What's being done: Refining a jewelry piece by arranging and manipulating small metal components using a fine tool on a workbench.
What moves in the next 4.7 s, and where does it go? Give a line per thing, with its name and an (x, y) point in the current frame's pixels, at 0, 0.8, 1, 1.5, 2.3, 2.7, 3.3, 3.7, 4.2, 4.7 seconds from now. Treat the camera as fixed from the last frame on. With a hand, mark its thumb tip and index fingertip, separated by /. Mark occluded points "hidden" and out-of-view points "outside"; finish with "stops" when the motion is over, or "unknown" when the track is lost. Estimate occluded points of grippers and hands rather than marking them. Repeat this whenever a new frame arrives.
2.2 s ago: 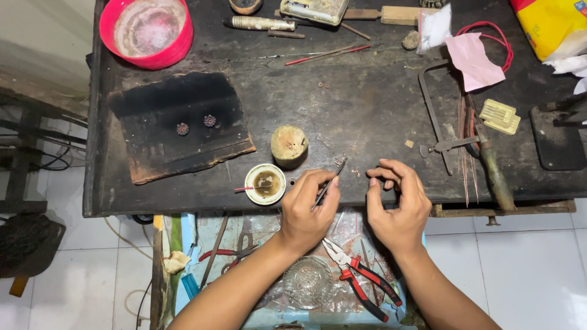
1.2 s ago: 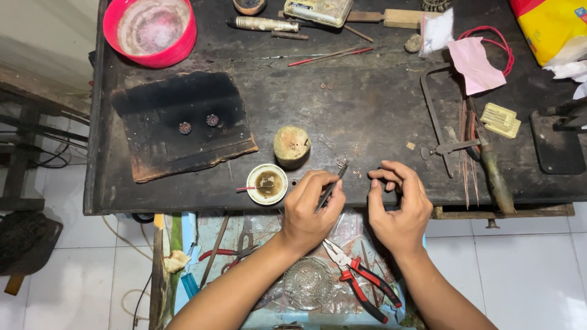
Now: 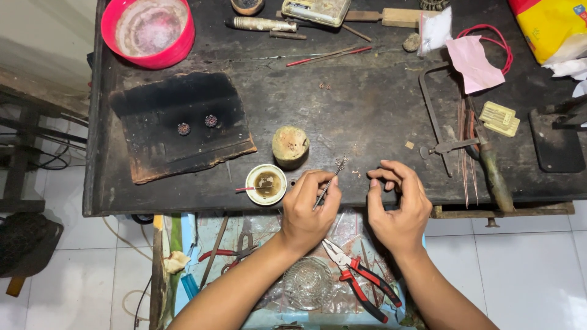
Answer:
curved metal tweezers: (327, 187) (330, 185) (330, 185) (330, 194) (332, 201) (332, 199) (332, 201) (332, 201) (333, 201) (329, 190)
left hand: (333, 179)/(332, 179) (336, 180)/(334, 179) (336, 180)/(334, 179) (337, 187)/(336, 188) (340, 193)/(339, 197) (338, 191)/(339, 194) (339, 193)/(340, 196) (342, 193)/(342, 196) (342, 194)/(342, 197) (335, 183)/(334, 184)

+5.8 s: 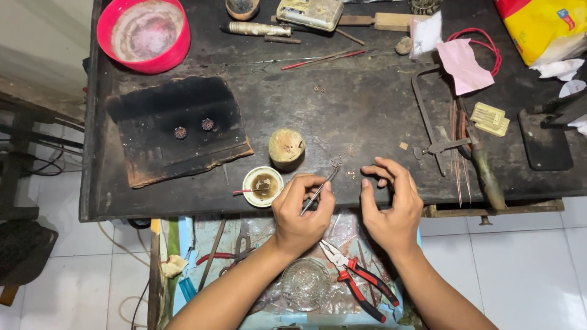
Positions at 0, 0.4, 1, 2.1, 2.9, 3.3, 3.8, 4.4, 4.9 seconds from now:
curved metal tweezers: (319, 191) (323, 192) (323, 194) (332, 202) stops
left hand: (324, 182)/(324, 184) (329, 184)/(330, 187) (329, 186)/(329, 189) (338, 195)/(338, 198) (340, 195)/(340, 197) (334, 190)/(335, 191) (333, 189)/(334, 190) (335, 191)/(336, 192) (340, 193)/(340, 193)

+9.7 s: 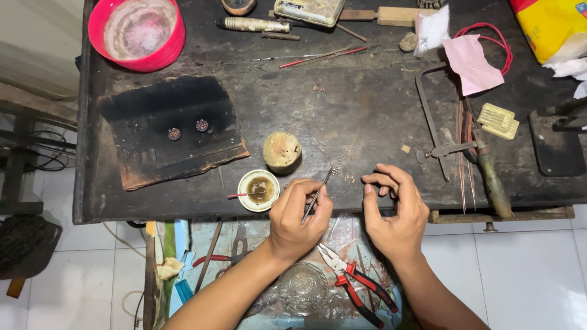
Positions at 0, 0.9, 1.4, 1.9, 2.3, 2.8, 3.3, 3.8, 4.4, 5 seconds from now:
left hand: (319, 187)/(322, 189) (317, 187)/(318, 189) (318, 185)/(318, 187) (318, 184)/(318, 184) (312, 186)/(313, 184) (310, 187)/(310, 184) (312, 187)/(312, 184) (321, 189)/(322, 188) stops

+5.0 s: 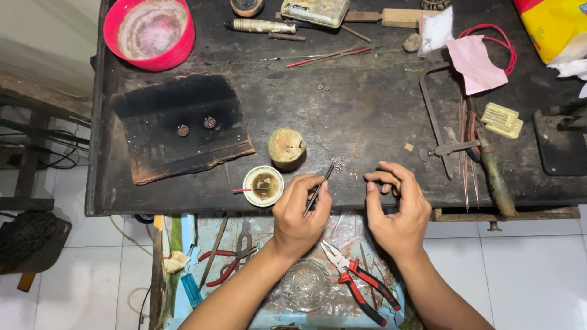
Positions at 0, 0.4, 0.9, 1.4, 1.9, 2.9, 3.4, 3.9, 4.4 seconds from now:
curved metal tweezers: (318, 190) (319, 194) (327, 202) (328, 201) (333, 207) (322, 199) (323, 202) (324, 201) (331, 204)
left hand: (323, 182)/(323, 182) (324, 188)/(325, 187) (331, 195)/(333, 196) (333, 195)/(335, 196) (338, 201)/(339, 201) (326, 193)/(328, 193) (328, 195)/(330, 196) (329, 194)/(331, 195) (338, 198)/(338, 199)

